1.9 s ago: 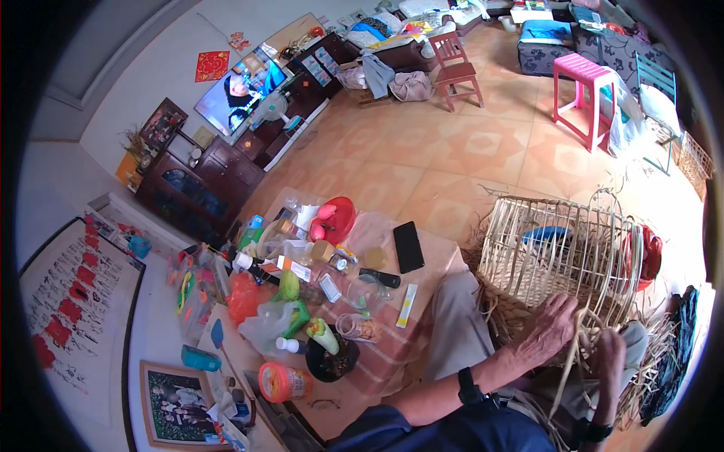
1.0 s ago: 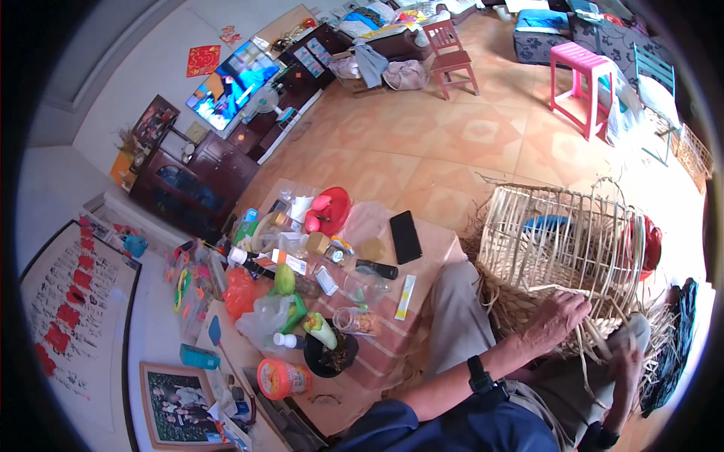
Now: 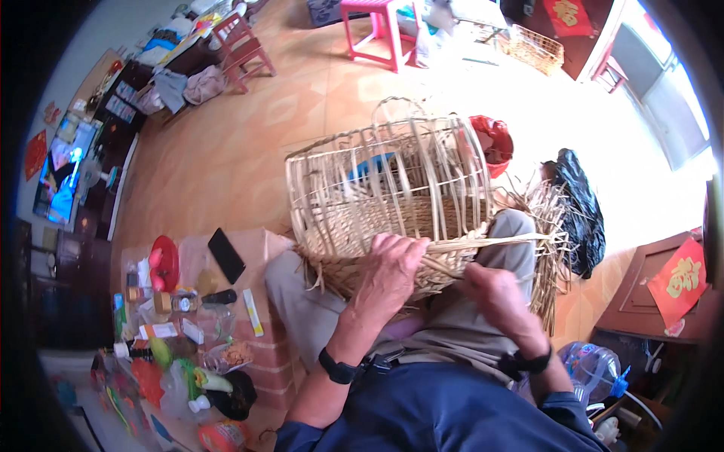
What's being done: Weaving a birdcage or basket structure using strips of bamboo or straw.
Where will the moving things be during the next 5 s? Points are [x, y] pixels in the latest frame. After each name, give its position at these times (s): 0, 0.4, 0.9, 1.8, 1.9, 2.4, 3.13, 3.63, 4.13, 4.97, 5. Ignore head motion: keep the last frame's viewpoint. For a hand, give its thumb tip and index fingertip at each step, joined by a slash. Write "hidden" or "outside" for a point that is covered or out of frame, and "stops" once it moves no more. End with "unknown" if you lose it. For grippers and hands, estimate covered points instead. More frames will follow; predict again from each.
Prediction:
partly woven straw basket: [388, 206] [384, 208] [390, 202] [377, 207] [377, 207] [377, 207] [377, 203] [373, 202] [378, 202] [384, 199] [386, 199]
left hand: [415, 256]/[421, 242] [426, 257]/[426, 241] [419, 250]/[423, 233] [428, 257]/[430, 241] [429, 257]/[431, 242] [435, 262]/[433, 248] [381, 266]/[382, 237] [387, 236]/[381, 243] [388, 241]/[382, 242] [377, 253]/[376, 242] [376, 254]/[375, 243]
right hand: [460, 288]/[473, 285] [569, 242]/[555, 244] [433, 233]/[438, 225] [435, 216]/[430, 209] [440, 218]/[433, 203] [468, 225]/[472, 214] [427, 195]/[429, 210] [446, 243]/[448, 260] [539, 215]/[526, 219] [522, 281]/[519, 287] [521, 282]/[519, 287]

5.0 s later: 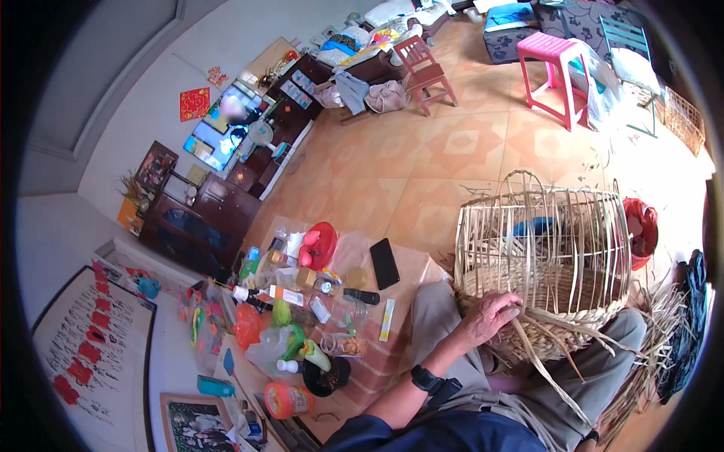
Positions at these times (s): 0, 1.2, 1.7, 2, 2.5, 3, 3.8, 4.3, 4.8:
partly woven straw basket: [542, 267] [543, 270] [534, 271] [538, 273] [529, 267] stops
long dried straw strip: hidden hidden [664, 390] [594, 331] [576, 319] [580, 319] hidden hidden hidden
left hand: [516, 313]/[518, 303] [523, 314]/[525, 305] [502, 295]/[507, 285] [520, 307]/[522, 300] [518, 302]/[526, 281] [526, 305]/[526, 295] [529, 303]/[530, 291] [523, 303]/[529, 298] [529, 307]/[532, 300]
right hand: [614, 386]/[610, 390] [634, 393]/[628, 393] unknown

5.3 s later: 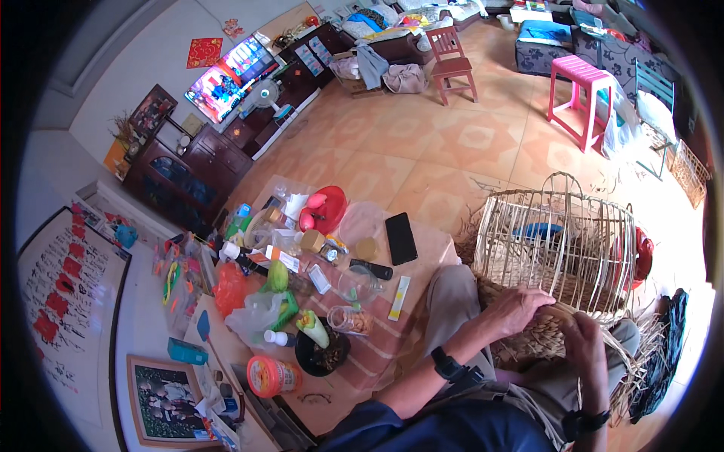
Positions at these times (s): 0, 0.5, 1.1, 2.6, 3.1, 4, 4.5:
left hand: [542, 309]/[549, 301] [551, 306]/[548, 298] [543, 328]/[553, 283] [542, 323]/[553, 296] [548, 309]/[559, 297] [563, 306]/[565, 301] [547, 315]/[561, 299]
right hand: [566, 323]/[568, 330] [594, 314]/[591, 310] [568, 263]/[565, 266] [595, 307]/[593, 302] [578, 310]/[572, 312] [640, 343]/[637, 330] [550, 364]/[558, 362]

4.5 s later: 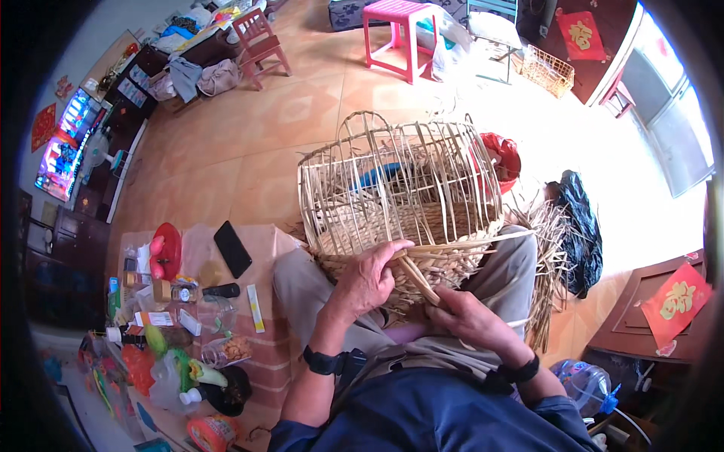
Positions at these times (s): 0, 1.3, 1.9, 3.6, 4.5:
partly woven straw basket: [399, 212] [384, 213] [388, 212] [397, 209] [386, 215]
left hand: [399, 266]/[407, 244] [416, 251]/[410, 243] [411, 252]/[411, 245] [397, 256]/[414, 239] [414, 253]/[425, 232]
right hand: [432, 313]/[441, 306] [410, 225]/[421, 222] [412, 219]/[411, 214] [511, 239]/[498, 247] [440, 273]/[450, 271]

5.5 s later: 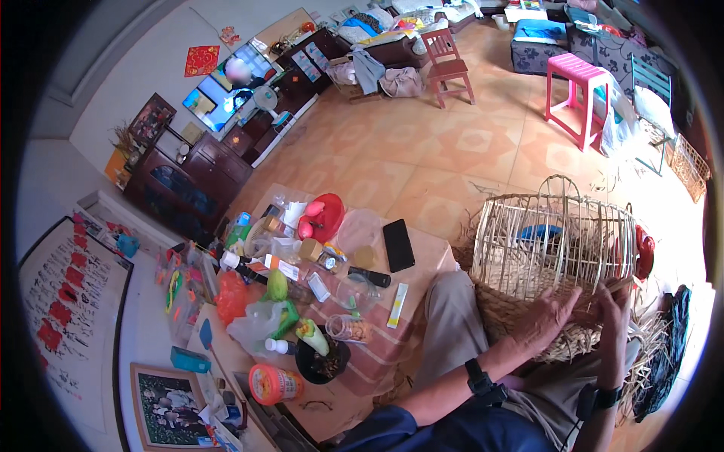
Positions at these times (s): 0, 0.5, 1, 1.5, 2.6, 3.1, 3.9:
partly woven straw basket: [551, 271] [550, 272] [550, 271] [553, 269] [551, 261] [562, 271] [576, 269]
left hand: [567, 313]/[577, 290] [567, 320]/[568, 296] [573, 332]/[576, 302] [568, 336]/[580, 305] [569, 291]/[563, 282] [568, 305]/[569, 296] [538, 284]/[536, 274]
right hand: [602, 286]/[602, 288] [585, 291]/[586, 289] [589, 293]/[590, 286] [603, 322]/[603, 319] [592, 295]/[588, 305] [605, 321]/[597, 326] [633, 413]/[627, 411]

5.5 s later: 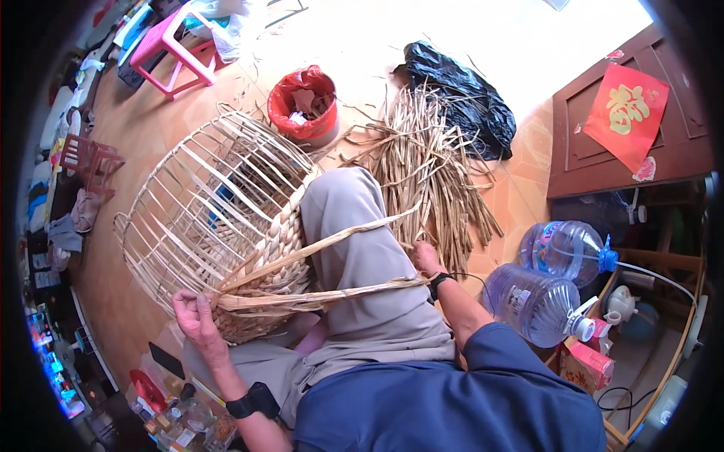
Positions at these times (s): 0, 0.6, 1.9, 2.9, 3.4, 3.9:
partly woven straw basket: [217, 224] [212, 229] [200, 265] [200, 265] [206, 258] [207, 259]
long dried straw strip: [423, 215] [456, 183] [277, 329] [398, 88] [279, 243] [257, 258]
left hand: [200, 295]/[194, 298] [191, 304]/[187, 298] [265, 348]/[257, 339] [184, 320]/[175, 310] [225, 285]/[219, 277] [228, 286]/[212, 271]
right hand: [413, 250]/[411, 250] [480, 165]/[486, 159] [283, 327]/[273, 323] [479, 98]/[471, 62] [247, 259]/[248, 246] [233, 280]/[238, 267]

